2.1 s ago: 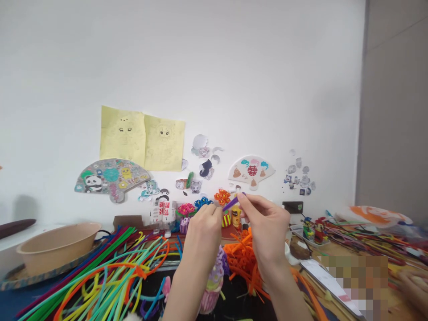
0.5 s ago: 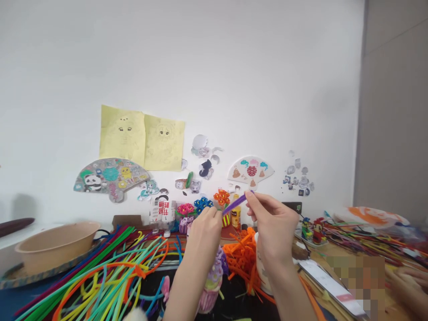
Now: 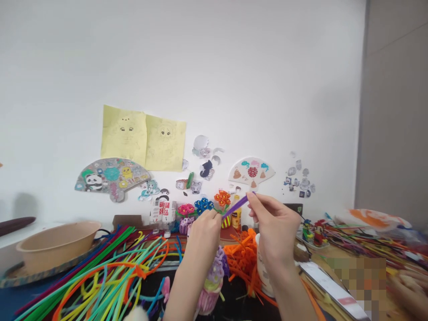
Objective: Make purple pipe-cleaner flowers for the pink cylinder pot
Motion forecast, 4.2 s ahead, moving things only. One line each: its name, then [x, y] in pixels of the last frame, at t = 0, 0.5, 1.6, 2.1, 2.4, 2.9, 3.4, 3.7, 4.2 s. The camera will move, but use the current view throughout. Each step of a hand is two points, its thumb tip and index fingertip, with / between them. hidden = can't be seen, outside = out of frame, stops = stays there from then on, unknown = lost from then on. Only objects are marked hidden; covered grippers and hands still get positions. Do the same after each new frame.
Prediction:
left hand: [219, 223]/[219, 230] [214, 222]/[217, 228] [221, 218]/[220, 213] [216, 220]/[220, 219] [209, 222]/[217, 221] [211, 216]/[212, 209] [215, 209]/[216, 217] [216, 211]/[215, 217] [216, 214]/[216, 230]
right hand: [248, 195]/[249, 196] [250, 193]/[250, 196] [261, 190]/[262, 192] [260, 191]/[262, 193] [260, 191]/[262, 193] [262, 189]/[266, 192] [261, 191]/[263, 192] [236, 198]/[234, 200] [232, 200]/[230, 205]

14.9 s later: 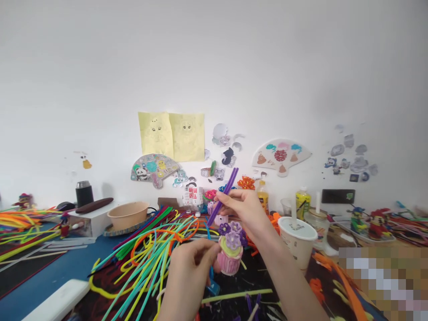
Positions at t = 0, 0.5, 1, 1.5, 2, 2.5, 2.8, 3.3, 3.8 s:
purple pipe cleaners: [223, 196] [237, 190] [261, 177] [262, 174] [264, 174] [267, 174] [269, 173] [269, 173] [265, 174]
left hand: [220, 244]/[222, 263] [224, 225]/[223, 230] [233, 191]/[232, 199] [239, 197]/[242, 200] [239, 196]/[241, 201] [236, 193]/[240, 198] [235, 192]/[236, 199] [234, 194]/[238, 196] [238, 201]/[240, 204]
right hand: [213, 192]/[217, 202] [227, 185]/[230, 196] [254, 172]/[253, 183] [254, 171]/[253, 176] [256, 170]/[256, 178] [259, 170]/[259, 181] [262, 169]/[262, 183] [260, 169]/[259, 183] [257, 170]/[260, 183]

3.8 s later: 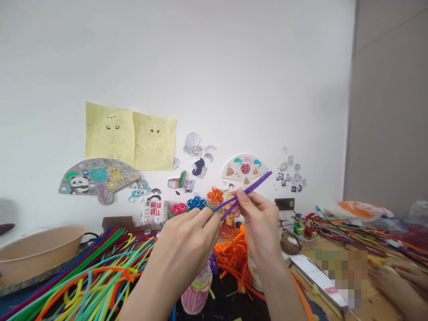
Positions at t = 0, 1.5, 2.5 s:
left hand: [214, 226]/[216, 229] [221, 211]/[222, 230] [218, 210]/[220, 218]
right hand: [235, 190]/[237, 203] [240, 191]/[238, 194] [241, 193]/[236, 194]

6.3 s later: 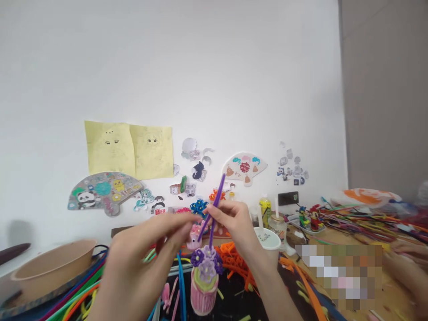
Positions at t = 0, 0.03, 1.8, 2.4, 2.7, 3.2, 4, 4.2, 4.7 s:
purple pipe cleaners: [215, 208] [212, 210] [147, 263] [141, 250] [114, 233] [109, 245] [101, 257] [105, 256] [110, 253]

